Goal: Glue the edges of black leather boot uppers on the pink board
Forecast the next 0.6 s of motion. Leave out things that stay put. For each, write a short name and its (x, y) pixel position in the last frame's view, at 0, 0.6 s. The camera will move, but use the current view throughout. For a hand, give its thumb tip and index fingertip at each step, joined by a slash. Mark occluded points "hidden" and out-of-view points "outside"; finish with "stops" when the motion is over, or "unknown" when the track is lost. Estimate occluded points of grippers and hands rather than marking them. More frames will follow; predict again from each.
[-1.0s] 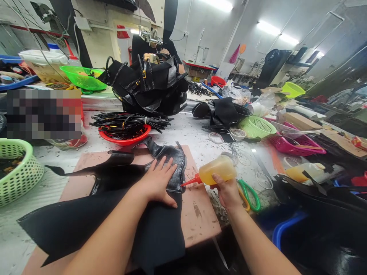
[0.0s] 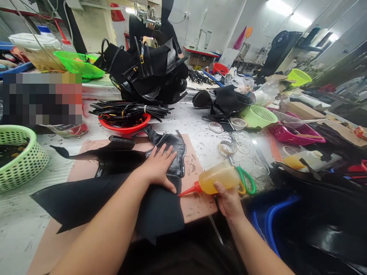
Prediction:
yellow glue bottle with red nozzle: (218, 180) (225, 196)
right hand: (215, 181)/(217, 167) (222, 199)/(222, 189)

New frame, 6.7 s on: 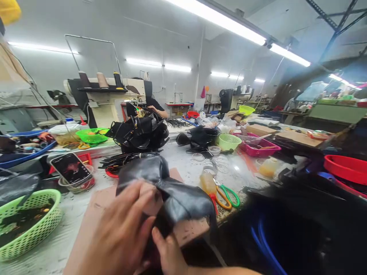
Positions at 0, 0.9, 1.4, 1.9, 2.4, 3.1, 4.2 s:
yellow glue bottle with red nozzle: (208, 184) (208, 184) (208, 184) (210, 181) (189, 163) (182, 160) (182, 162)
black leather boot upper: (163, 195) (131, 209) (131, 214) (131, 211) (129, 206) stops
left hand: (157, 213)/(158, 197) (166, 236)/(175, 218) (164, 204)/(162, 198) (165, 201)/(163, 190) (165, 203)/(163, 188) stops
right hand: (149, 228)/(144, 219) (158, 174)/(158, 164) (186, 181)/(183, 174) (211, 175)/(212, 181) (193, 165)/(194, 163) (183, 164)/(187, 163) (182, 164)/(186, 165)

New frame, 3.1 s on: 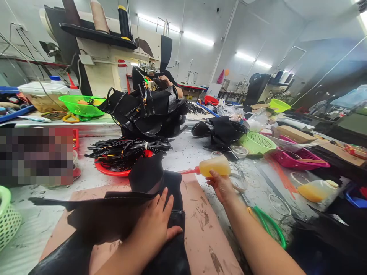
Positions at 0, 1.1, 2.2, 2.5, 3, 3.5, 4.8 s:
yellow glue bottle with red nozzle: (213, 167) (211, 168) (215, 182) (219, 191) (222, 196) (226, 209) (246, 250)
black leather boot upper: (126, 222) (125, 224) (120, 228) (121, 225) (122, 223) (121, 223) (123, 218)
right hand: (210, 170)/(212, 168) (208, 169)/(209, 169) (211, 182)/(213, 180) (215, 191)/(216, 188) (218, 198)/(218, 192) (221, 210)/(222, 202) (241, 257)/(239, 235)

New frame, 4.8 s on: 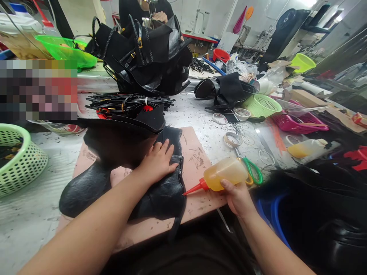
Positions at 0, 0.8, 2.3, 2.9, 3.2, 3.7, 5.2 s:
yellow glue bottle with red nozzle: (224, 174) (230, 170) (233, 156) stops
black leather boot upper: (126, 159) (128, 158) (130, 157) (131, 157) (132, 156) (129, 157) (128, 198)
left hand: (175, 163)/(173, 146) (175, 163)/(172, 147) (169, 166)/(167, 155) (169, 165)/(167, 154) (168, 162)/(166, 152) (168, 163)/(166, 153) (163, 199)/(168, 188)
right hand: (220, 178)/(221, 169) (220, 177)/(226, 164) (200, 212)/(190, 195) (293, 194)/(305, 183) (259, 197)/(256, 188) (236, 191)/(235, 192) (157, 246)/(154, 265)

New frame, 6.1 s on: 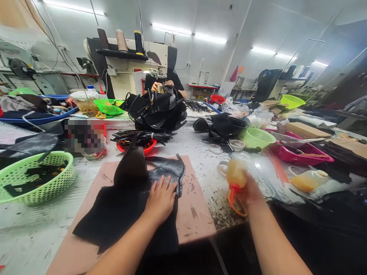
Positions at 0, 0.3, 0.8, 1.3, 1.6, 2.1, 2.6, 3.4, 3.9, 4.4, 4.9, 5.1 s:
yellow glue bottle with red nozzle: (236, 174) (220, 166) (210, 164) (210, 164) (210, 165) (210, 166) (208, 169) (208, 171) (207, 174) (212, 181) (215, 190) (214, 193)
left hand: (172, 193)/(176, 184) (171, 193)/(176, 183) (172, 194)/(177, 183) (172, 193)/(178, 183) (173, 193)/(177, 183) (173, 192)/(176, 183) (173, 193)/(175, 184) (173, 193)/(175, 184) (173, 193)/(175, 184) (172, 204)/(176, 184) (172, 211)/(176, 190) (172, 221)/(176, 195)
right hand: (238, 169)/(230, 173) (219, 167)/(220, 163) (206, 165)/(209, 162) (205, 165)/(211, 161) (205, 166)/(211, 161) (205, 167)/(210, 164) (204, 170)/(209, 166) (203, 172)/(210, 165) (202, 176)/(211, 168) (206, 183)/(213, 173) (210, 192)/(216, 182) (210, 194)/(216, 184)

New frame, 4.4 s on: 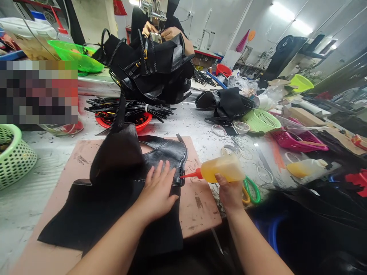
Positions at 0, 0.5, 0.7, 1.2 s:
yellow glue bottle with red nozzle: (221, 170) (223, 180) (222, 183) (223, 193)
left hand: (171, 194)/(174, 170) (171, 201)/(175, 177) (171, 212)/(175, 183) (162, 250)/(174, 182)
right hand: (215, 173)/(221, 160) (219, 183)/(224, 171) (219, 186)/(224, 173) (218, 197)/(223, 182)

